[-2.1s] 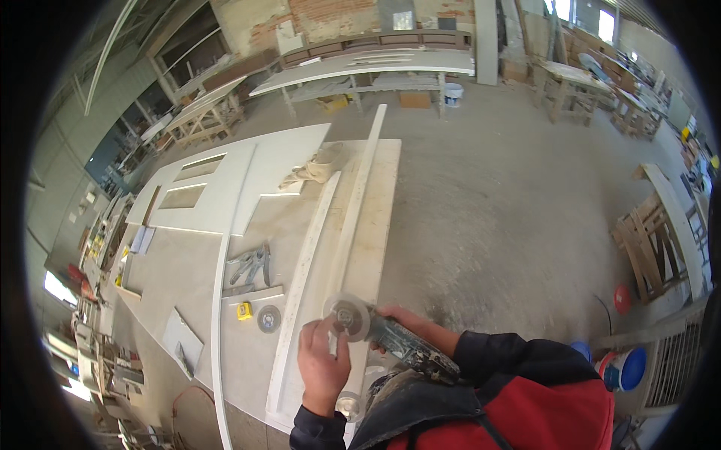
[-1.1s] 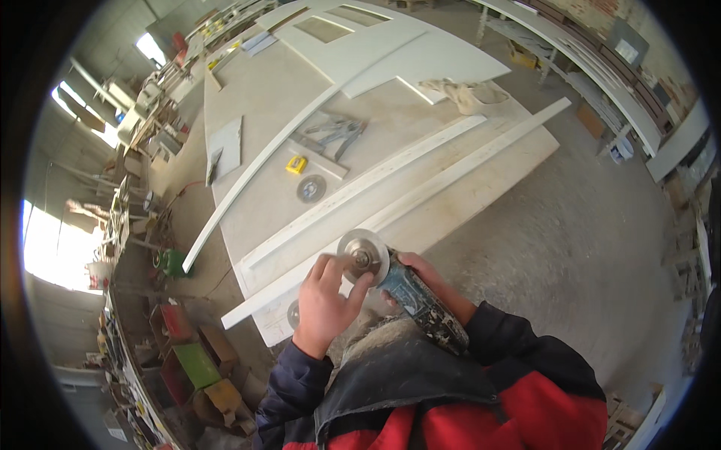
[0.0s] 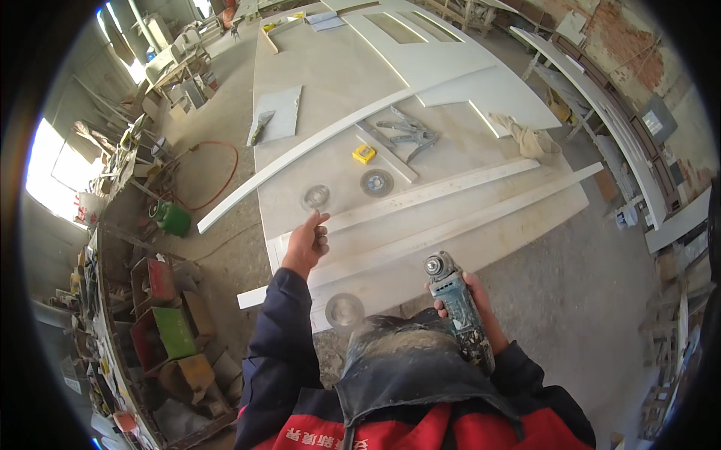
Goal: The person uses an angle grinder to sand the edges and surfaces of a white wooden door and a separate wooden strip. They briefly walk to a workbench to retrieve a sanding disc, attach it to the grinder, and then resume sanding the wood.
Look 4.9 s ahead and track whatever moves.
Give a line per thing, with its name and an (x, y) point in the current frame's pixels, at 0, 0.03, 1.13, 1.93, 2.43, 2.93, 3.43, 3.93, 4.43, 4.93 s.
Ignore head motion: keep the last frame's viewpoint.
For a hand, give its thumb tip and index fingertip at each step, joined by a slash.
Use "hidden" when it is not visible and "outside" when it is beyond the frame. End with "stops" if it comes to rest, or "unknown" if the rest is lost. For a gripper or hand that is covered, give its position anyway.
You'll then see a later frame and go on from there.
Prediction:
teal angle grinder: (460, 308) (462, 309) (446, 320) (448, 316) (446, 317) (446, 320) (446, 317) (453, 318) stops
small metal grinder disc: (315, 197) (305, 163) stops
large silver grinder disc: (345, 310) (345, 310) (400, 279) (406, 270) (403, 271) (402, 271) (402, 270) (415, 268) (430, 269) (430, 268)
small metal lock nut: hidden hidden hidden hidden (404, 270) (406, 270) (409, 269) (423, 267) (427, 269) (417, 267)
left hand: (324, 218)/(331, 227) (324, 214)/(332, 222) (381, 302)/(393, 287) (339, 290)/(336, 279) (395, 273)/(402, 262) (405, 283)/(405, 272) (407, 282)/(409, 271) (415, 281)/(421, 271) (415, 284)/(421, 260) (410, 274)/(423, 258)
right hand: (468, 268)/(436, 274) (471, 269)/(438, 275) (434, 270)/(409, 293) (440, 266)/(413, 282) (435, 268)/(410, 285) (436, 269)/(409, 285) (435, 268)/(408, 281) (448, 268)/(421, 279) stops

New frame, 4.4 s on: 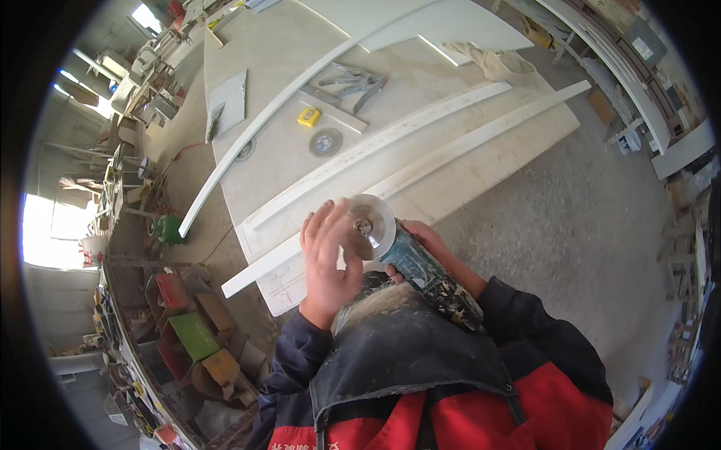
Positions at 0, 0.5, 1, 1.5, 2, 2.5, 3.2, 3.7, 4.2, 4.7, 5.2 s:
teal angle grinder: (424, 273) (423, 273) (425, 271) (427, 279) (482, 250) (502, 214) (521, 251) (515, 270) (497, 258) (393, 238) (416, 217)
large silver grinder disc: (365, 227) (365, 226) (368, 225) (379, 253) (449, 185) (523, 149) (524, 203) (519, 224) (485, 215) (376, 226) (400, 208)
small metal lock nut: (364, 227) (366, 225) (368, 225) (409, 206) (447, 188) hidden hidden hidden hidden hidden hidden
long white strip: (403, 178) (403, 178) (403, 178) (403, 178) (403, 178) (403, 178) (416, 170) (397, 204) (390, 208) (380, 218) (395, 212)
left hand: (358, 245)/(351, 219) (348, 237)/(354, 216) (335, 234)/(342, 210) (364, 207)/(387, 207) (424, 213)/(391, 176) (469, 283)/(461, 234) (349, 223)/(346, 203) (314, 274)/(304, 251) (324, 262)/(316, 246) (320, 260)/(316, 253) (314, 266)/(311, 253)
right hand: (404, 218)/(378, 240) (406, 219)/(379, 236) (409, 221)/(383, 237) (407, 251)/(394, 239) (490, 210)/(460, 222) (523, 183)/(506, 181) (524, 237)/(531, 225) (518, 257)/(527, 246) (489, 245)/(501, 229) (389, 260)/(402, 217) (415, 237)/(425, 196)

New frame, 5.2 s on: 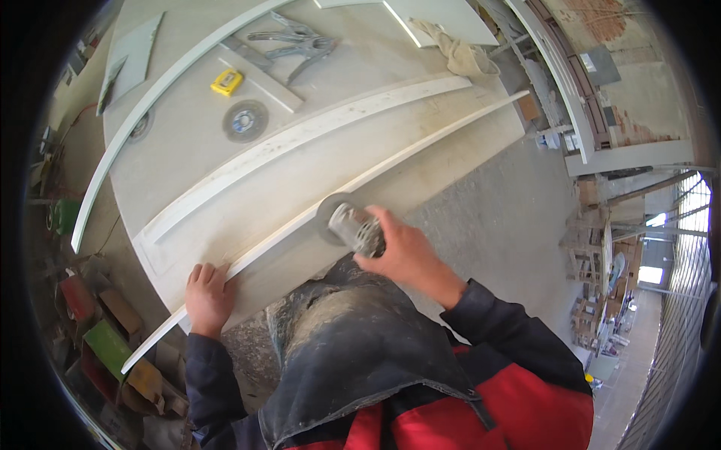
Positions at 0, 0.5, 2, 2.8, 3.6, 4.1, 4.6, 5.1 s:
teal angle grinder: (360, 231) (451, 171) (434, 179) (503, 131) (349, 230) (459, 158) (493, 142) (360, 227)
large silver grinder disc: (340, 218) (433, 156) (416, 165) (488, 119) (329, 219) (444, 147) (478, 128) (345, 213)
long white strip: (319, 207) (353, 184) (357, 183) (369, 168) (348, 189) (369, 172) (369, 170) (359, 175)
left hand: (231, 282)/(227, 266) (218, 290)/(219, 272) (217, 293)/(216, 274) (211, 292)/(209, 280) (229, 278)/(224, 268) (214, 291)/(211, 278) (212, 288)/(209, 275) (218, 280)/(215, 271)
right hand: (359, 255)/(372, 206) (441, 185)/(461, 157) (428, 200)/(444, 165) (493, 138)/(510, 129) (362, 255)/(357, 205) (455, 177)/(469, 147) (482, 148)/(500, 137) (373, 253)/(374, 207)

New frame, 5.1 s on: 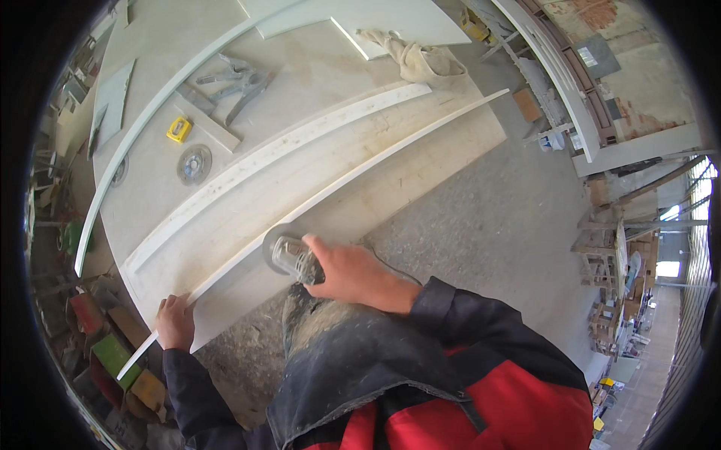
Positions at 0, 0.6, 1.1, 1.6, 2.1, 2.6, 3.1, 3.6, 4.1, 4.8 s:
teal angle grinder: (300, 261) (465, 143) (273, 281) (383, 200) (479, 133) (298, 244) (354, 201) (417, 157) (461, 132) (481, 127)
large silver grinder disc: (284, 247) (449, 130) (253, 270) (362, 190) (465, 124) (280, 233) (333, 192) (397, 150) (442, 123) (464, 111)
long white strip: (306, 206) (316, 200) (278, 227) (308, 210) (320, 198) (289, 200) (294, 206) (319, 198) (335, 192) (322, 198)
left hand: (189, 306)/(187, 298) (188, 310)/(184, 302) (195, 301)/(191, 297) (190, 311)/(187, 300) (187, 309)/(184, 300) (186, 298)/(184, 289) (188, 305)/(183, 296) (186, 311)/(179, 303) (182, 313)/(176, 307) (182, 314)/(177, 309)
right hand: (313, 287)/(314, 239) (453, 152)/(476, 143) (290, 303)/(276, 254) (380, 224)/(397, 182) (468, 141)/(491, 135) (314, 266)/(303, 216) (360, 225)/(365, 176) (416, 180)/(430, 144) (454, 148)/(473, 123) (471, 134)/(487, 122)

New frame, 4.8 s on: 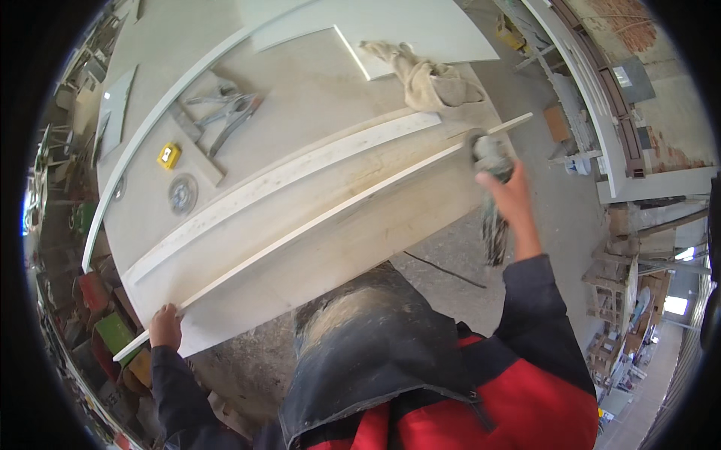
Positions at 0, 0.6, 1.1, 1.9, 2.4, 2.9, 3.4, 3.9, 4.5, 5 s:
teal angle grinder: (495, 168) (363, 242) (513, 161) (274, 273) (465, 167) (500, 162) (415, 208) (519, 158) (489, 175) (521, 190)
large silver grinder disc: (478, 147) (347, 228) (503, 148) (261, 263) (446, 156) (481, 146) (400, 196) (505, 143) (474, 160) (520, 156)
long white strip: (321, 218) (321, 224) (329, 216) (292, 227) (323, 208) (326, 214) (330, 215) (332, 210) (334, 214) (323, 214)
right hand: (480, 177)/(503, 161) (371, 268)/(384, 219) (498, 168)/(517, 158) (293, 294)/(284, 247) (460, 186)/(483, 157) (487, 173)/(511, 154) (422, 234)/(435, 193) (509, 163)/(531, 150) (486, 196)/(506, 171) (522, 173)/(530, 170)

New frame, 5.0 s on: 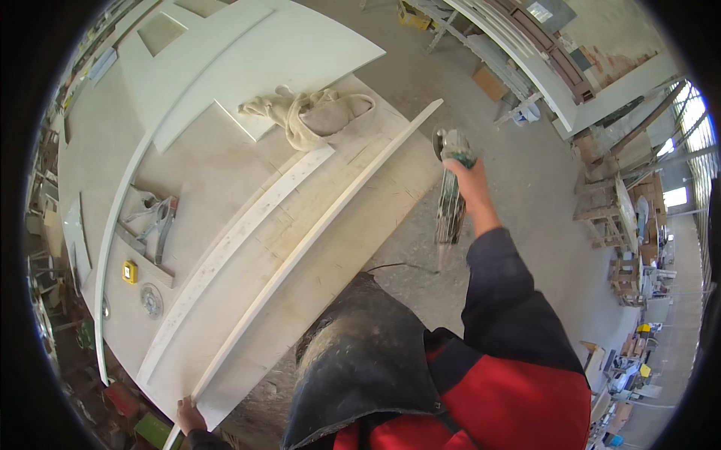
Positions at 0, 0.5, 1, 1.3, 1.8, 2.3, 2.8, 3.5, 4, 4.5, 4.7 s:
teal angle grinder: (453, 178) (446, 269) (487, 203) (492, 198) (481, 196) (408, 207) (415, 196) (468, 145) (448, 160) (449, 153) (456, 147)
large silver grinder disc: (438, 144) (452, 222) (483, 161) (492, 156) (474, 149) (386, 201) (395, 190) (449, 135) (428, 150) (431, 142) (439, 135)
long white strip: (285, 268) (291, 252) (325, 212) (322, 211) (307, 232) (326, 247) (326, 247) (320, 254) stops
left hand: (191, 406)/(189, 400) (197, 403)/(188, 397) (316, 252)/(296, 234) (312, 246)/(297, 234) (312, 234)/(302, 234) (329, 253)/(321, 252) (327, 257)/(320, 254) (319, 265)/(314, 255) stops
right hand: (445, 162)/(456, 152) (459, 243)/(446, 245) (493, 186)/(487, 181) (499, 177)/(494, 176) (487, 177)/(480, 170) (419, 227)/(411, 182) (426, 216)/(423, 176) (468, 158)/(477, 132) (453, 178)/(459, 150) (452, 170)/(462, 145) (457, 163)/(466, 138)

